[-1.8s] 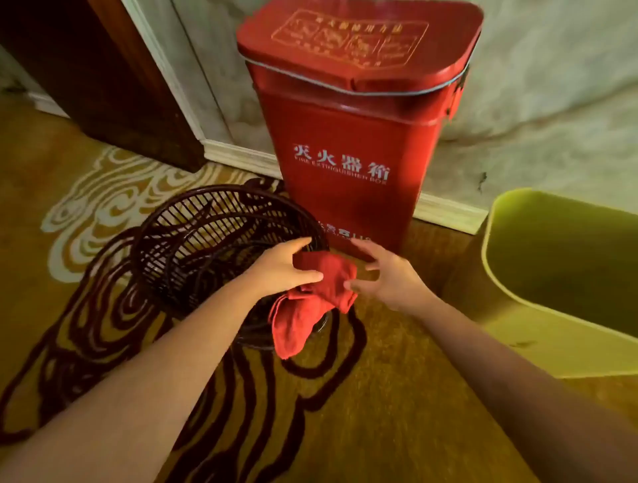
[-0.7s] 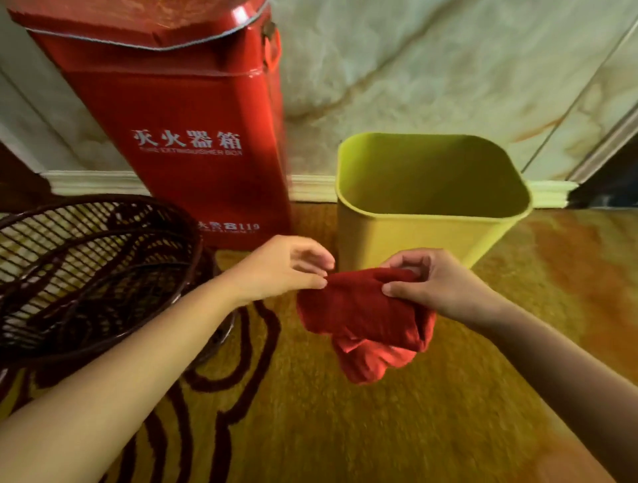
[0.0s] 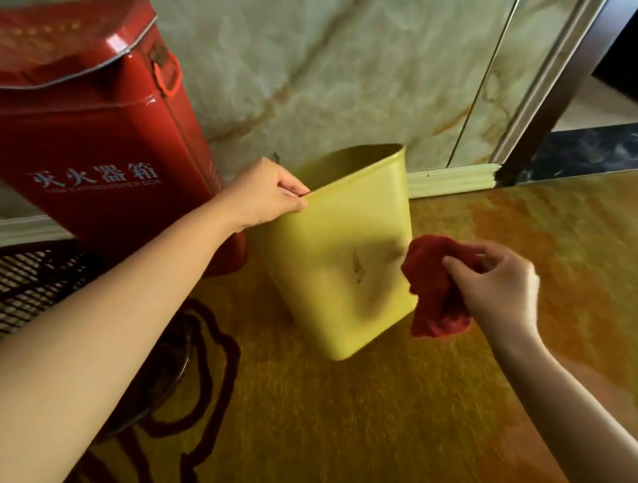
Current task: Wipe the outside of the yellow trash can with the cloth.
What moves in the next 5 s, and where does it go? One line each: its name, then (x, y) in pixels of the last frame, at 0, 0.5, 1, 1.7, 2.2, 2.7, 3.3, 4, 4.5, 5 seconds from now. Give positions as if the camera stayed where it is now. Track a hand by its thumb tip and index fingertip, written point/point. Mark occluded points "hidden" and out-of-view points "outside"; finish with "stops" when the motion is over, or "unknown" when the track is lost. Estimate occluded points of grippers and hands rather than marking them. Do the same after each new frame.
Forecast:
red cloth: (437, 284) (341, 209) (348, 216) (368, 218) (402, 215) (444, 181) (435, 206) (404, 166) (422, 184) (419, 194)
yellow trash can: (339, 249) (319, 247) (321, 243) (324, 236) (360, 227) (369, 228) (357, 196) (374, 200) (347, 192) (346, 207)
left hand: (304, 206)/(312, 191) (243, 195)/(275, 175) (250, 206)/(278, 164) (272, 193)/(299, 156) (323, 173)/(348, 148) (380, 169)/(407, 145) (319, 166)/(327, 159) (343, 158)/(342, 154) (343, 176)/(350, 175) (338, 206)/(350, 187)
right hand: (442, 254)/(447, 238) (315, 240)/(311, 207) (313, 228)/(332, 187) (335, 230)/(350, 194) (360, 232)/(397, 189) (412, 195)/(447, 157) (400, 226)/(417, 187) (358, 181)/(376, 143) (401, 187)/(412, 163) (397, 203)/(417, 177)

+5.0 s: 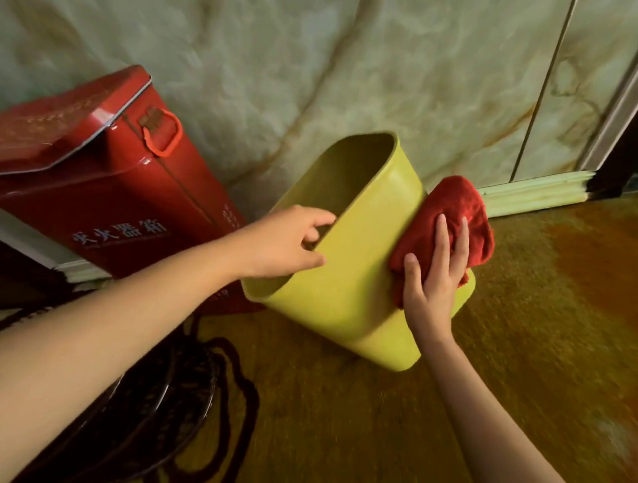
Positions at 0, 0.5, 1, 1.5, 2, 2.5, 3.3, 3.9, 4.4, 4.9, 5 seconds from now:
red cloth: (444, 237) (406, 279) (421, 261) (426, 270) (405, 285) (398, 264) (382, 241) (372, 243) (368, 345) (322, 333) (322, 335)
yellow trash can: (357, 251) (341, 237) (350, 231) (363, 231) (333, 275) (325, 271) (337, 255) (346, 261) (307, 270) (270, 291) (262, 294)
left hand: (328, 262)/(346, 237) (296, 221)/(316, 195) (346, 202)/(358, 180) (334, 217)/(342, 213) (317, 248)/(356, 222) (314, 221)/(335, 202) (339, 176)/(358, 165) (342, 178)/(372, 174) (256, 249)/(282, 233) (160, 294)/(176, 292) (133, 308)/(154, 298)
right hand: (412, 251)/(441, 215) (381, 266)/(415, 234) (407, 245)/(432, 216) (434, 251)/(443, 228) (414, 264)/(417, 244) (386, 254)/(425, 232) (336, 229)/(377, 193) (325, 244)/(348, 200) (368, 334)/(386, 295) (314, 335)/(316, 287) (308, 343)/(295, 306)

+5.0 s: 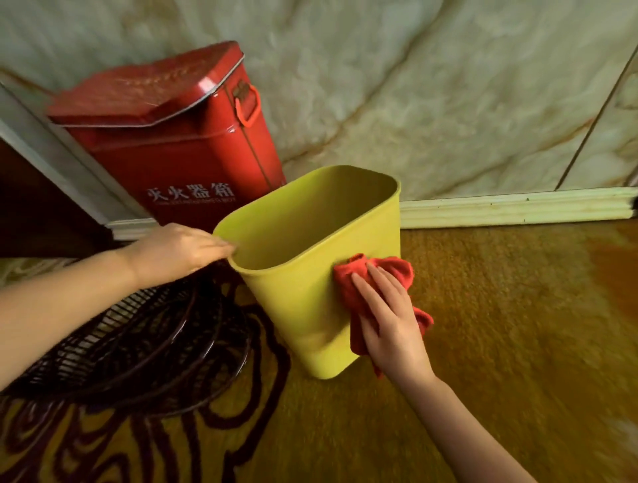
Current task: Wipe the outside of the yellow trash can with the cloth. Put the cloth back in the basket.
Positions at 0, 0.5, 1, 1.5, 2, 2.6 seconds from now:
red cloth: (377, 301) (363, 296) (321, 288) (246, 289) (115, 322) (156, 334)
yellow trash can: (314, 264) (313, 266) (295, 277) stops
left hand: (216, 255)/(229, 251) (206, 245)/(231, 233) (279, 275)/(290, 236) (227, 287)/(228, 245) (55, 300)/(71, 268) (127, 311)/(127, 302)
right hand: (362, 307)/(355, 272) (359, 334)/(321, 301) (320, 322)/(280, 288) (229, 307)/(223, 209) (127, 304)/(131, 279) (180, 311)/(187, 279)

